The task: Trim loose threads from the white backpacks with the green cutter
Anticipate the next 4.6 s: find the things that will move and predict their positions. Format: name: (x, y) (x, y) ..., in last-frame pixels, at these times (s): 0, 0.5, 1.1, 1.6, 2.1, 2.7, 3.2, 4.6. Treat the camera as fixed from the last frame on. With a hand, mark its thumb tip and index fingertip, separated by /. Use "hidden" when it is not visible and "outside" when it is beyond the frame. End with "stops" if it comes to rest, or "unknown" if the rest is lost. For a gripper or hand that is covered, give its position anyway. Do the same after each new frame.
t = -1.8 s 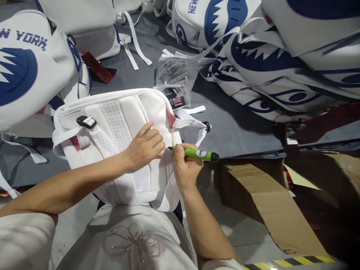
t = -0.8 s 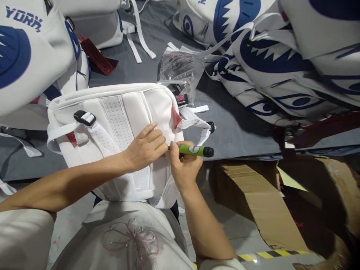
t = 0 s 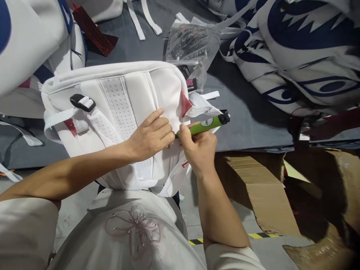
green thread cutter: (202, 125) (208, 136) (211, 147) (193, 133) (190, 119) (193, 129) hidden (186, 167)
white shark-print backpack: (119, 126) (119, 123) (118, 117) (118, 117) (123, 122) (141, 153) (122, 261) (153, 177)
left hand: (172, 140)/(166, 140) (174, 141)/(167, 141) (167, 142)/(168, 147) (167, 134)/(165, 143) (169, 136)/(163, 138) (161, 133)/(159, 123) (171, 249)/(134, 246) (156, 126)/(184, 98)
right hand: (182, 126)/(184, 139) (186, 131)/(184, 138) (187, 141)/(185, 140) (173, 133)/(177, 141) (172, 125)/(179, 134) (178, 129)/(180, 139) unknown

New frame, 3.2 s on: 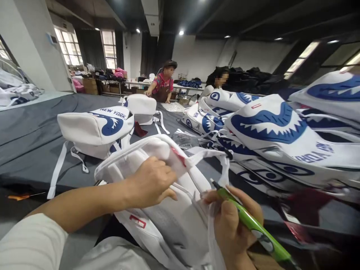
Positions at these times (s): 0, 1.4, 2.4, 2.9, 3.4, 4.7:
green thread cutter: (253, 227) (185, 194) (179, 183) (177, 182) stops
left hand: (178, 200)/(167, 188) (169, 172)/(182, 161) (170, 172)/(183, 158) (174, 168)/(180, 158) (173, 168)/(179, 159) (169, 174)/(179, 159)
right hand: (225, 204)/(226, 191) (177, 190)/(178, 185) (175, 182)/(171, 179) stops

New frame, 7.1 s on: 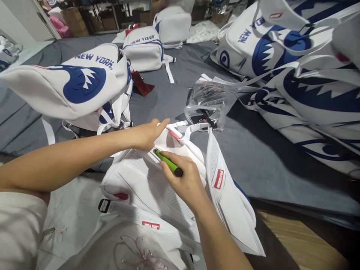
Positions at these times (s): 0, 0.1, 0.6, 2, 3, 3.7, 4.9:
green thread cutter: (168, 163) (169, 163) (166, 160) (167, 158) (226, 130) hidden (206, 165)
white shark-print backpack: (174, 191) (174, 190) (171, 187) (169, 181) (173, 171) (173, 160) (157, 196)
small black card tag: hidden hidden hidden hidden hidden (209, 126) (182, 156)
left hand: (151, 143)/(168, 120) (151, 143)/(168, 120) (151, 142)/(168, 120) (153, 140)/(169, 119) (152, 139)/(169, 122) (151, 140)/(169, 122) (146, 157)/(146, 130)
right hand: (162, 162)/(159, 154) (163, 161)/(160, 152) (162, 158)/(159, 149) (163, 158)/(158, 149) (228, 129)/(220, 125) (208, 125)/(212, 122) (191, 155)/(186, 155)

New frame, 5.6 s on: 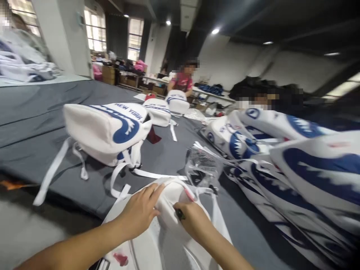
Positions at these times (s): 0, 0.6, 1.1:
green thread cutter: (179, 214) (173, 200) (170, 204)
white shark-print backpack: (163, 232) (178, 227) (175, 220)
right hand: (185, 216)/(173, 216) (168, 201)/(166, 204) (171, 208)/(161, 201)

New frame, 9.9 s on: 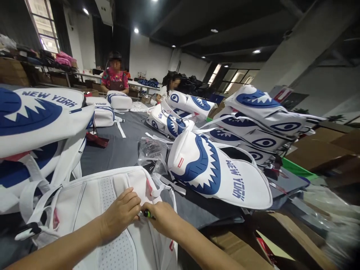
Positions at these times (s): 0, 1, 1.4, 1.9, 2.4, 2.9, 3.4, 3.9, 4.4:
green thread cutter: (147, 214) (151, 220) (142, 199) (166, 198) (178, 222) (171, 224) (170, 220) (174, 219) (167, 216)
white shark-print backpack: (107, 221) (115, 225) (112, 232) (110, 247) (112, 235) (110, 226) (106, 227) stops
left hand: (140, 211)/(141, 209) (119, 170)/(118, 168) (120, 173)/(118, 168) (127, 192)/(127, 177) (144, 221)/(139, 207) (146, 219)/(142, 222) (144, 218)/(142, 223) stops
right hand: (150, 216)/(144, 211) (149, 207)/(147, 208) (142, 191)/(139, 193) (158, 188)/(154, 186) (166, 215)/(167, 217) (158, 215)/(157, 218) (156, 213)/(156, 218) (160, 210)/(159, 217) (155, 211)/(156, 219)

